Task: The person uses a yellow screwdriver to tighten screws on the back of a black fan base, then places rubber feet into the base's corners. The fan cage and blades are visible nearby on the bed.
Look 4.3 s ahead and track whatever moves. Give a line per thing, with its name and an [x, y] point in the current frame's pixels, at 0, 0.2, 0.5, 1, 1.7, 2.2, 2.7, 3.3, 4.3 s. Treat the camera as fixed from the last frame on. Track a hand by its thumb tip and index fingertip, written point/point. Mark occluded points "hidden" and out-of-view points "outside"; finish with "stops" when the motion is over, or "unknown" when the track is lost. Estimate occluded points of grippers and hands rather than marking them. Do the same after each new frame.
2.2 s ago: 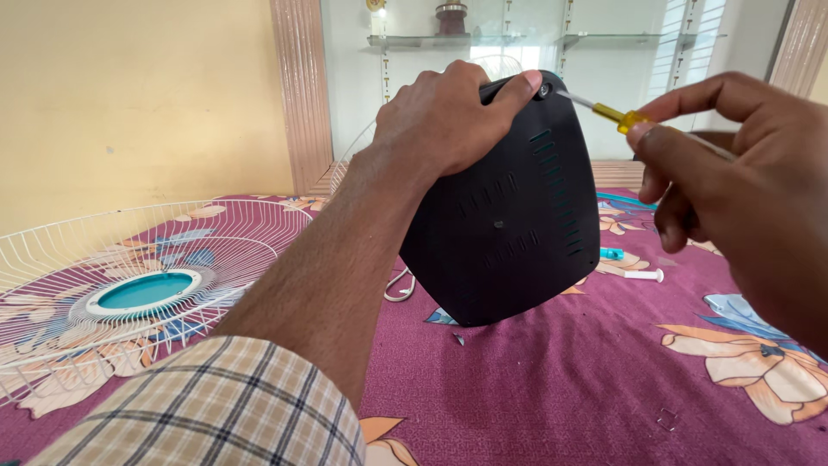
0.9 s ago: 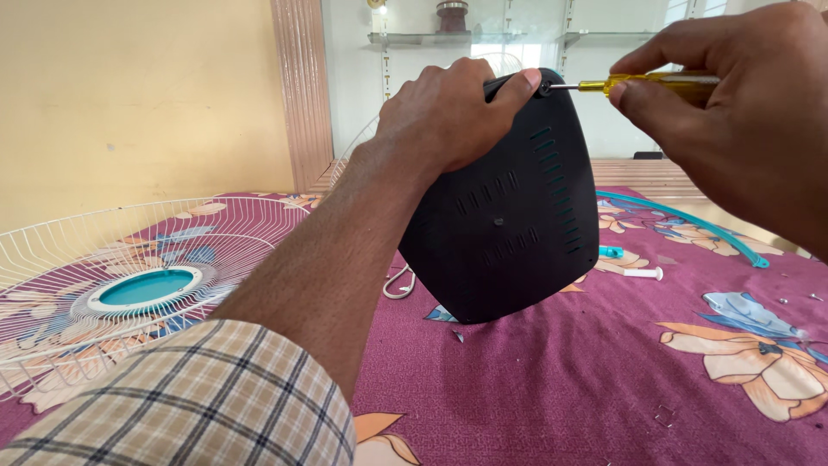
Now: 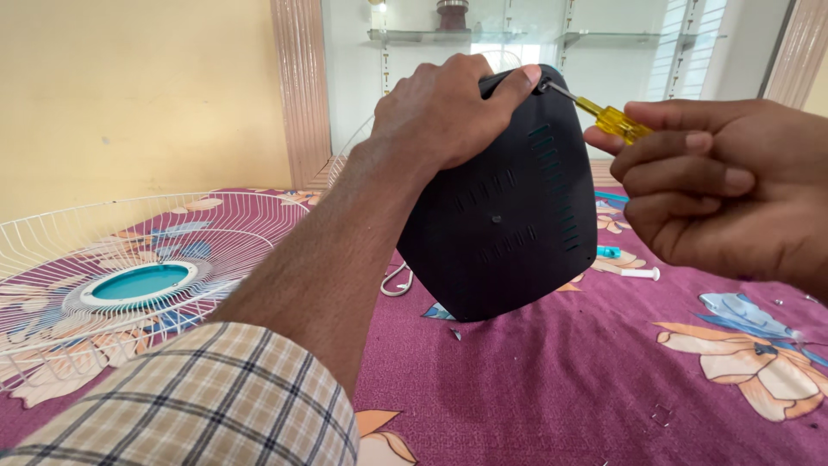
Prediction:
yellow screwdriver: [618, 124] [633, 110] [637, 109] [624, 111] [628, 91] [625, 94] [614, 118] [629, 129] [656, 221]
left hand: [535, 72]/[485, 85] [531, 72]/[484, 84] [528, 69]/[482, 85] [528, 70]/[481, 88] [530, 72]/[481, 87] [533, 70]/[484, 85] [534, 73]/[483, 88] [535, 69]/[486, 86] [505, 73]/[484, 60]
right hand: [644, 109]/[598, 136] [648, 110]/[638, 123] [625, 120]/[633, 98] [614, 120]/[626, 94] [615, 93]/[620, 79] [620, 92]/[627, 107] [623, 98]/[596, 130] [646, 115]/[596, 145] [667, 218]/[635, 235]

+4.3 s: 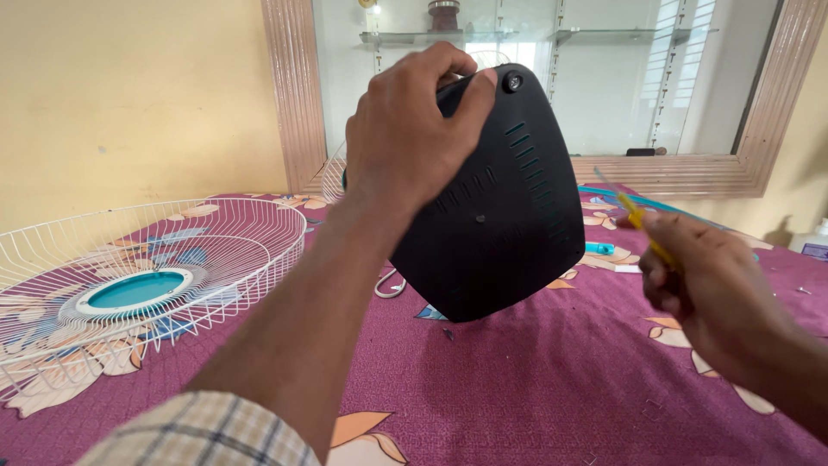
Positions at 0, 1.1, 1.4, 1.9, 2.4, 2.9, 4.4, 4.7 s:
yellow screwdriver: [642, 221] [649, 275] [639, 285] [653, 316] stops
table fan with black base: [476, 197] [451, 181] stops
left hand: [489, 78]/[469, 66] [647, 294]/[612, 261] [635, 295]/[612, 256] [632, 302]/[620, 280] [612, 279]/[609, 267] [647, 284]/[645, 274] outside outside
right hand: [653, 218]/[623, 235] [650, 282]/[661, 290] [643, 288]/[651, 298] [641, 283]/[647, 295] [672, 273]/[676, 290] [729, 292]/[716, 307] outside outside

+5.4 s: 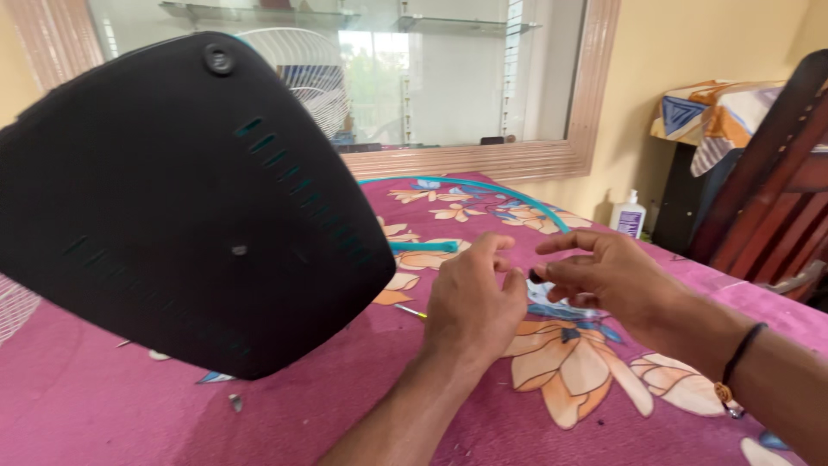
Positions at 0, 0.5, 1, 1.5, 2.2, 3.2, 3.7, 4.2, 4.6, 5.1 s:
black rubber foot: [536, 274] [477, 249] [476, 264] [477, 264] [471, 266] [447, 244] [456, 246] stops
small silver screw: hidden hidden [606, 262] hidden hidden [494, 229] [467, 243] [462, 250] [464, 249] hidden
left hand: [517, 268]/[508, 242] [474, 248]/[475, 235] [473, 261]/[468, 246] [474, 268]/[460, 240] [471, 270]/[459, 244] [449, 251]/[444, 240] [455, 254]/[453, 240] stops
right hand: [543, 265]/[542, 258] [519, 242]/[510, 244] [627, 260]/[624, 247] [614, 268]/[604, 260] [610, 247]/[609, 244] [510, 235]/[507, 231] [478, 244]/[475, 251] [468, 254]/[470, 257] stops

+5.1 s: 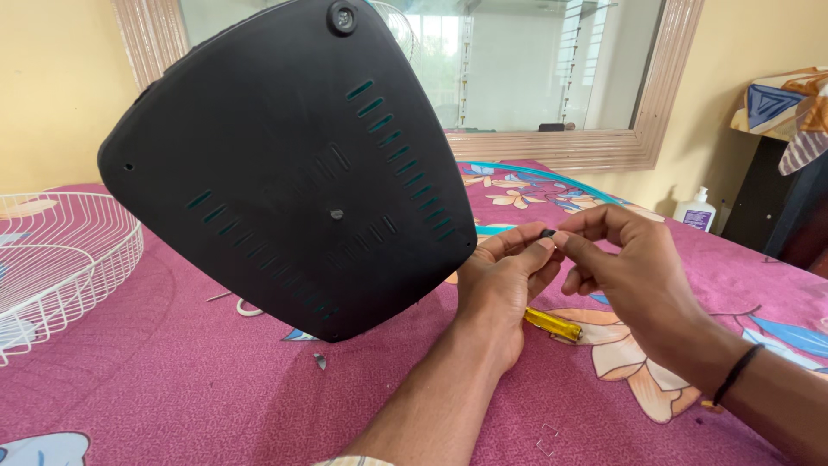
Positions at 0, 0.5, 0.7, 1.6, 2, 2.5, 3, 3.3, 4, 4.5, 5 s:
table fan with black base: [298, 171] [298, 171] [298, 171] [298, 171] [298, 171] [298, 171] [298, 171] [298, 171] [298, 171] [318, 198] [356, 192]
black rubber foot: [547, 234] [551, 237] [554, 235] [540, 225] [559, 227] [560, 233] [563, 222] [563, 231] [518, 219] [494, 198] [523, 208]
left hand: [546, 243]/[542, 229] [538, 241]/[545, 228] [541, 240]/[541, 229] [531, 226]/[527, 231] [549, 229]/[538, 234] [553, 230]/[532, 240] [542, 241]/[538, 232] [528, 288]/[529, 282] [267, 338]/[271, 360] [235, 195]/[164, 147] [271, 145]/[232, 150]
right hand: [562, 239]/[560, 241] [571, 232]/[558, 241] [573, 230]/[562, 239] [584, 215]/[561, 217] [579, 225]/[557, 230] [579, 231]/[566, 230] [578, 221]/[565, 227] [573, 231]/[566, 240] [529, 223]/[519, 236] [498, 195]/[486, 211] [528, 205]/[509, 220]

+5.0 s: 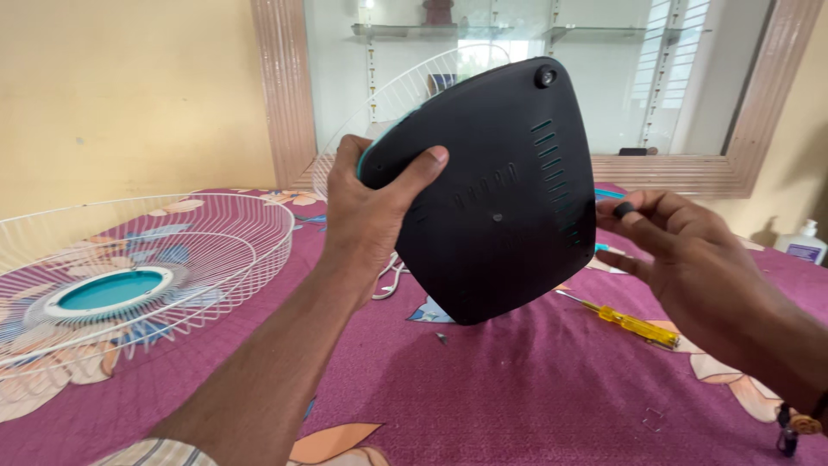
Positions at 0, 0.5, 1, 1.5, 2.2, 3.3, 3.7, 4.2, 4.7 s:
table fan with black base: [485, 192] [538, 191] [534, 192] [538, 193] [540, 191] [544, 193] [544, 192] [537, 191] [531, 192]
black rubber foot: [622, 210] [635, 223] [623, 235] [586, 154] [491, 146] [476, 144] [475, 140] [469, 148] [458, 150]
left hand: [444, 154]/[404, 157] [530, 140]/[494, 122] [524, 142]/[466, 102] [530, 159]/[464, 119] [517, 157]/[471, 116] [516, 161]/[472, 120] [512, 164]/[476, 119] [454, 136]/[475, 127] [446, 138]/[443, 103]
right hand: [628, 207]/[609, 219] [635, 221]/[625, 234] [620, 232]/[616, 249] [596, 161]/[584, 165] [498, 153]/[492, 145] [484, 148]/[489, 152] [485, 144]/[488, 158] [482, 149]/[484, 169] [561, 196]/[569, 209]

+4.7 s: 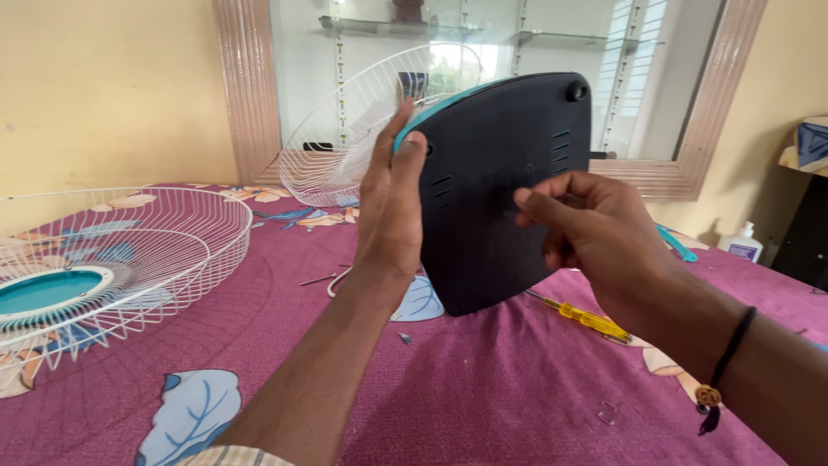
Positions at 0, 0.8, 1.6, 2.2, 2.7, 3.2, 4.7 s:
yellow screwdriver: [561, 308] [564, 310] [617, 214] [515, 173] [500, 202] [487, 198] [484, 196]
black rubber foot: [426, 148] [415, 150] [409, 152] [424, 150] stops
left hand: [413, 135]/[410, 99] [400, 141]/[401, 113] [395, 150]/[408, 159] [401, 140]/[432, 171] [400, 141]/[432, 169] [399, 139]/[429, 163] [401, 146]/[442, 181]
right hand: [527, 197]/[534, 210] [566, 320]/[570, 310] [608, 221]/[614, 213] [506, 186]/[540, 159] [495, 213]/[497, 183] [483, 210]/[483, 186] [479, 207]/[478, 181]

